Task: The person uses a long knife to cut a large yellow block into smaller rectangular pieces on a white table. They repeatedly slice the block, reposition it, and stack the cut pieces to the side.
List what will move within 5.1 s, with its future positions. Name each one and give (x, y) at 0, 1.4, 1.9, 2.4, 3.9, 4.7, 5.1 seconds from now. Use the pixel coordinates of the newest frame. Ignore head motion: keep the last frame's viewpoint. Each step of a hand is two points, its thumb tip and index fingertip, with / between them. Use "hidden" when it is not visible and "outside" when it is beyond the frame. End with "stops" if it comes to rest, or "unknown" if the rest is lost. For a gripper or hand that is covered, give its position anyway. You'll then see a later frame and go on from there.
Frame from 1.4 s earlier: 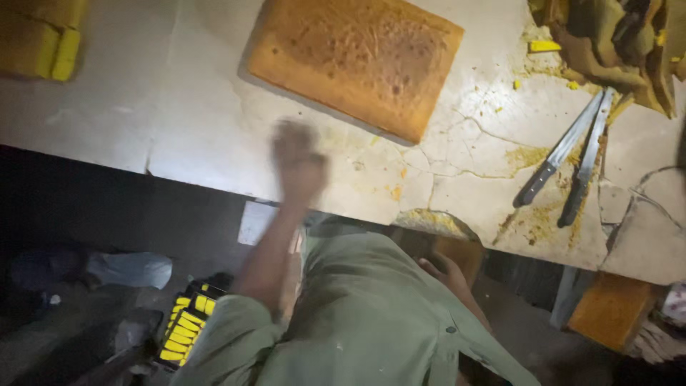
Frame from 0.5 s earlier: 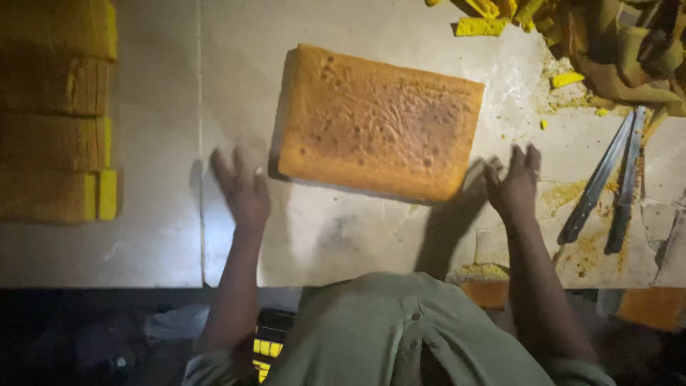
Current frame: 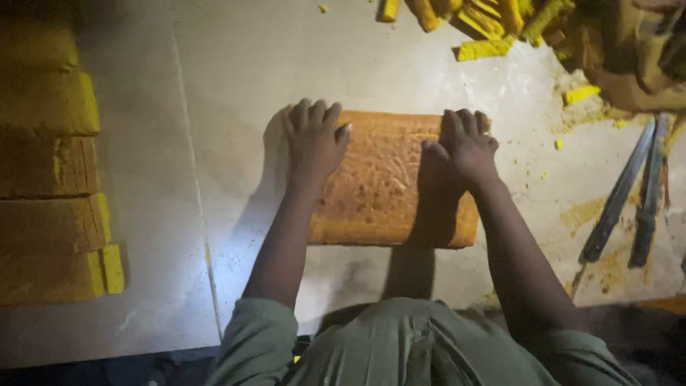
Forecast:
long black-handled knife: (618, 193) (516, 228) (388, 215) (384, 212) (373, 234) (338, 211) (333, 251)
large brown-topped yellow cake slab: (391, 178) (382, 252) stops
left hand: (351, 128)/(338, 103) (351, 302)/(340, 274) (335, 309)/(332, 276) (364, 298)/(364, 269) (332, 311)/(327, 276) (320, 310)/(312, 269) (323, 309)/(310, 269)
right hand: (425, 146)/(444, 107) (480, 277)/(499, 268) (375, 258)/(399, 232) (369, 258)/(387, 245) (370, 284)/(380, 264) (327, 253)/(344, 229) (321, 282)/(343, 250)

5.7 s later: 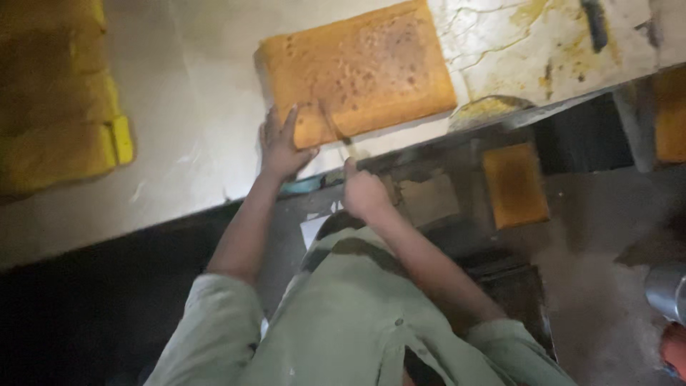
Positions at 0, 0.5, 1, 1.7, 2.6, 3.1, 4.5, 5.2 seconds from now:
long black-handled knife: (343, 148) (395, 36) (390, 29) (425, 127) (457, 159) (470, 94) (398, 113) (395, 132)
large brown-topped yellow cake slab: (359, 75) (359, 75) (359, 75) (359, 75) (364, 77) (488, 1) (513, 20) (513, 20)
narrow rectangular cake strip: hidden hidden hidden hidden hidden (420, 31) (340, 128) (340, 130)
left hand: (323, 150)/(297, 96) (319, 158)/(295, 113) (382, 128)/(389, 86) (401, 124)/(397, 73) (316, 110)/(305, 79) (432, 15)/outside (392, 115)/(380, 85) (392, 120)/(377, 87)
right hand: (353, 191)/(354, 161) (405, 91)/(411, 61) (388, 89)/(406, 46) (428, 159)/(434, 127) (433, 201)/(449, 192) (448, 146)/(457, 141) (411, 149)/(415, 142) (411, 187)/(414, 162)

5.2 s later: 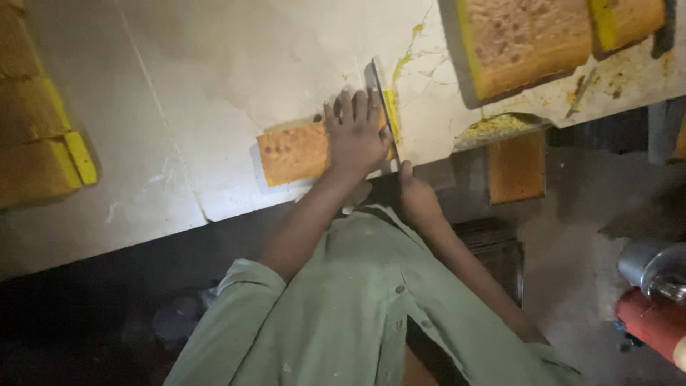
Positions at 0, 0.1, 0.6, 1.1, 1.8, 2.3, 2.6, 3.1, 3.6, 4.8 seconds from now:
long black-handled knife: (390, 129) (391, 138) (460, 133) (398, 129) (291, 38) (313, 95) (310, 95) (326, 155) (332, 150) (404, 54)
narrow rectangular cake strip: (324, 148) (324, 148) (324, 148) (298, 105) (282, 112) (282, 112) (282, 112) (282, 112) (282, 112) (216, 11)
long thin yellow cake trimming: hidden hidden hidden hidden hidden hidden hidden (310, 107) (314, 90) hidden
left hand: (385, 131)/(371, 90) (384, 127)/(371, 89) (396, 114)/(392, 77) (308, 42)/(288, 12) (289, 65)/(284, 28) (303, 79)/(287, 38) (307, 135)/(295, 98) (307, 143)/(297, 104) (318, 151)/(306, 113) (249, 21)/outside
right hand: (402, 192)/(408, 166) (404, 193)/(409, 167) (450, 188)/(462, 178) (408, 183)/(413, 178) (296, 100)/(311, 83) (325, 162)/(334, 130) (324, 154)/(333, 127) (347, 207)/(346, 189) (346, 195)/(349, 179) (417, 104)/(426, 102)

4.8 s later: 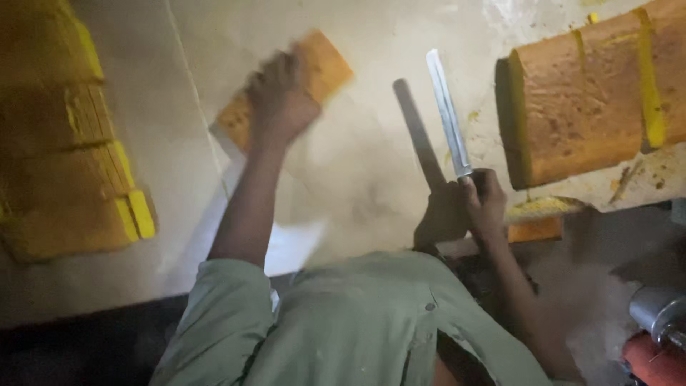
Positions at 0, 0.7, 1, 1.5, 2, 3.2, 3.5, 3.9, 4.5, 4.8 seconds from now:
long black-handled knife: (453, 129) (441, 209) (438, 169) (441, 206) (450, 232) (425, 179) (431, 209) (424, 196) (414, 179) (425, 218)
narrow rectangular cake strip: (285, 92) (386, 213) stops
left hand: (311, 96)/(292, 40) (428, 198)/(422, 165) (435, 200)/(429, 172) (439, 201)/(429, 169) (433, 201)/(425, 167) (422, 198)/(412, 167) (421, 201)/(411, 167) (417, 199)/(407, 167) (414, 197)/(402, 166) (412, 203)/(401, 169)
right hand: (464, 178)/(471, 175) (454, 255)/(453, 244) (449, 228)/(452, 203) (450, 260)/(458, 250) (456, 298)/(467, 263) (429, 246)/(444, 213) (451, 257)/(452, 270) (428, 257)/(440, 235) (414, 249)/(427, 209) (436, 285)/(447, 250)

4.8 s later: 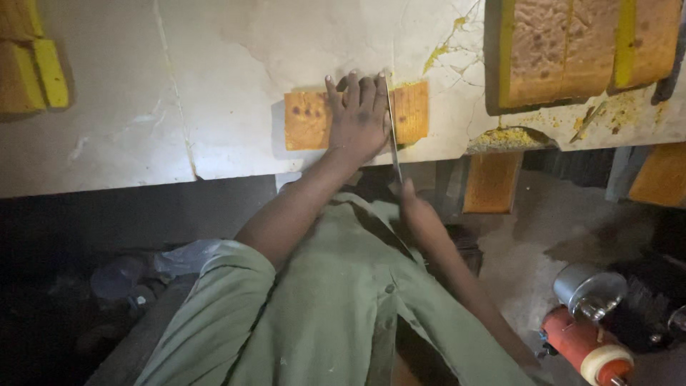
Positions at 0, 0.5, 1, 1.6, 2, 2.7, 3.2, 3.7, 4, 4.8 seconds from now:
long black-handled knife: (394, 148) (396, 153) (378, 85) (376, 79) (377, 131) (372, 111) (377, 151) (370, 139) (364, 111) (352, 84)
left hand: (384, 118)/(378, 75) (379, 116)/(372, 76) (376, 110)/(367, 69) (370, 110)/(362, 69) (369, 113)/(360, 75) (363, 110)/(352, 71) (362, 117)/(350, 76) (356, 111)/(346, 73) (354, 109)/(344, 71) (345, 103)/(335, 64)
right hand: (397, 217)/(411, 184) (400, 193)/(411, 194) (378, 164)/(392, 126) (371, 154)/(389, 122) (384, 196)/(395, 163) (369, 178)/(388, 145) (375, 228)/(381, 185) (365, 221)/(379, 176) (364, 181)/(372, 152) (349, 153)/(363, 120)

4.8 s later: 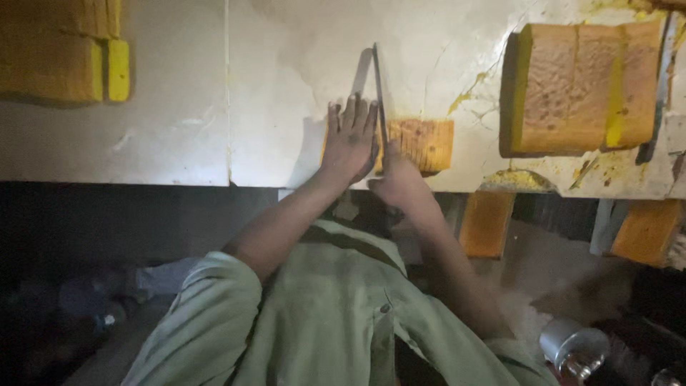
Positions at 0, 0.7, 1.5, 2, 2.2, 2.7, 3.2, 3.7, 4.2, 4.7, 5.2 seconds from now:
long black-handled knife: (383, 120) (375, 123) (374, 123) (373, 162) (371, 127) (366, 170) (365, 171) (359, 118) (355, 162) (358, 175) (350, 117)
left hand: (375, 135)/(372, 101) (369, 131)/(364, 95) (364, 137)/(361, 99) (366, 143)/(360, 106) (363, 134)/(360, 100) (360, 143)/(356, 105) (355, 140)/(352, 105) (349, 134)/(347, 98) (351, 138)/(344, 102) (345, 140)/(342, 104) (340, 137)/(340, 101)
right hand: (372, 180)/(388, 153) (361, 177)/(377, 145) (365, 180)/(384, 139) (373, 219)/(384, 195) (369, 185)/(382, 154) (359, 229)/(372, 209) (351, 236)/(369, 190) (348, 177)/(363, 145) (349, 226)/(367, 190) (346, 248)/(365, 211) (340, 180)/(360, 140)

